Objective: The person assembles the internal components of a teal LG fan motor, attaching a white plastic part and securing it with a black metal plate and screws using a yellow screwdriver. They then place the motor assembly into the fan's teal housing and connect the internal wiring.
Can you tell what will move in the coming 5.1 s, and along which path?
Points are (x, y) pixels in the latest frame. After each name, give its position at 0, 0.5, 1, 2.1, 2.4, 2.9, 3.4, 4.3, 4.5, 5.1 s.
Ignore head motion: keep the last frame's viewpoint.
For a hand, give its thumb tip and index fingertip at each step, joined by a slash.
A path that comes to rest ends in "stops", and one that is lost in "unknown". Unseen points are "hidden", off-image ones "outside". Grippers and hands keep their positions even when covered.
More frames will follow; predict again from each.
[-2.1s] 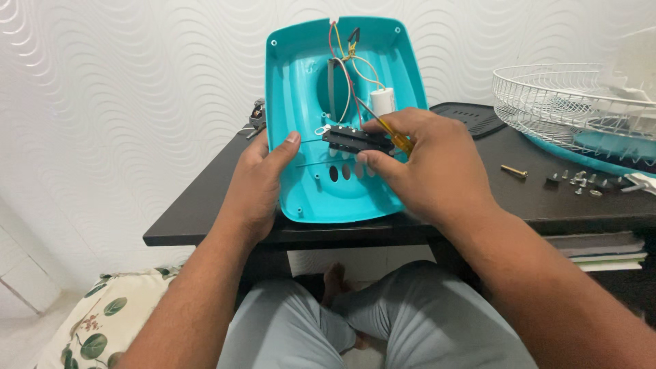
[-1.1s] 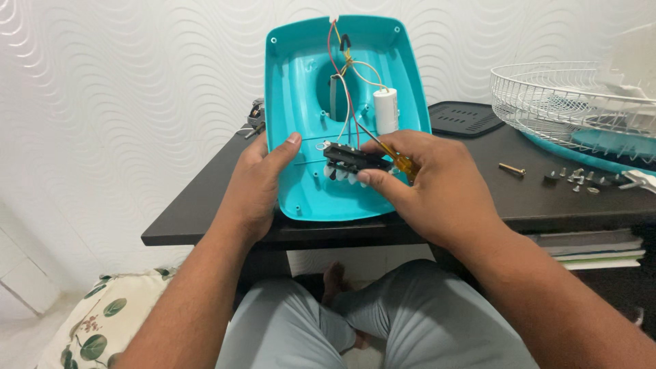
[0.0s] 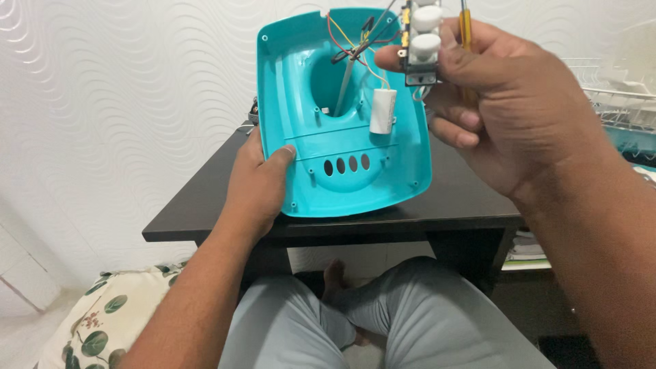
black switch block with white buttons: (422, 41) (380, 107) (359, 148) (357, 161) (362, 162) (369, 153) (356, 164) (357, 167) (358, 166) (362, 163)
yellow screwdriver: (465, 29) (420, 100) (396, 144) (395, 159) (400, 159) (408, 153) (389, 160) (382, 161) (381, 159) (408, 158)
bundle of colored wires: (356, 51) (355, 53) (358, 57) (336, 79) (345, 85) (350, 80) stops
left hand: (289, 148)/(288, 125) (275, 122)/(235, 67) (358, 25)/(353, 34) (335, 32)/(338, 14) (335, 58)/(330, 42) (317, 94)/(311, 64) (294, 134)/(307, 153) (311, 155)/(321, 149) (328, 162)/(325, 153) (334, 166)/(325, 152)
right hand: (448, 37)/(421, 39) (393, 118)/(378, 110) (373, 155)/(371, 145) (372, 166)/(376, 155) (375, 166)/(378, 152) (374, 170)/(383, 134) (367, 175)/(366, 145) (368, 178)/(368, 155) (368, 179)/(369, 151) (381, 177)/(395, 150)

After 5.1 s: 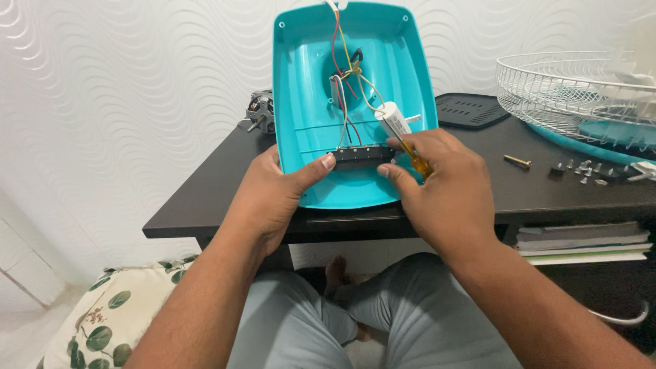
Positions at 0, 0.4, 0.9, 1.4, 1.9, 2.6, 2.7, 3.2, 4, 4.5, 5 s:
yellow screwdriver: (409, 152) (425, 149) (421, 147) (421, 150) (429, 148) (440, 150) (457, 142) (537, 168) (468, 172) stops
right hand: (382, 171)/(396, 143) (393, 162)/(405, 142) (394, 157)/(404, 143) (394, 159)/(404, 147) (395, 163)/(412, 151) (412, 148)/(416, 155) (435, 140)/(427, 153) (503, 176)/(505, 173) (543, 158)/(557, 149) (605, 170)/(609, 168) (588, 171)/(597, 170)

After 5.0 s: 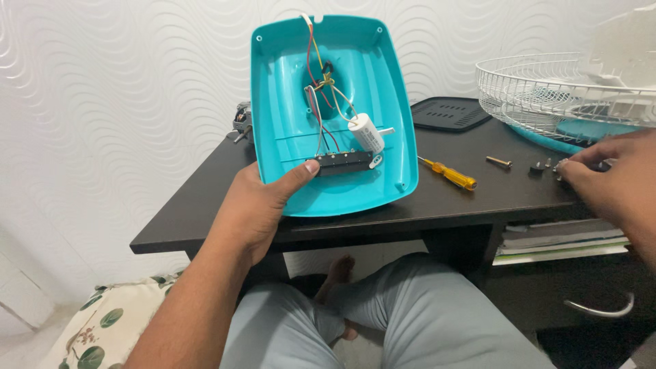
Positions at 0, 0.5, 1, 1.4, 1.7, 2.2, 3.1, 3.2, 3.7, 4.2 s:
right hand: (565, 167)/(574, 166) (571, 163)/(580, 162) (479, 161)/(487, 164) (386, 167)/(384, 156) (380, 162)/(382, 159) (380, 166)/(383, 159) (373, 162)/(387, 156) (373, 161)/(388, 156) (387, 159)/(382, 149) (376, 169)/(377, 155)

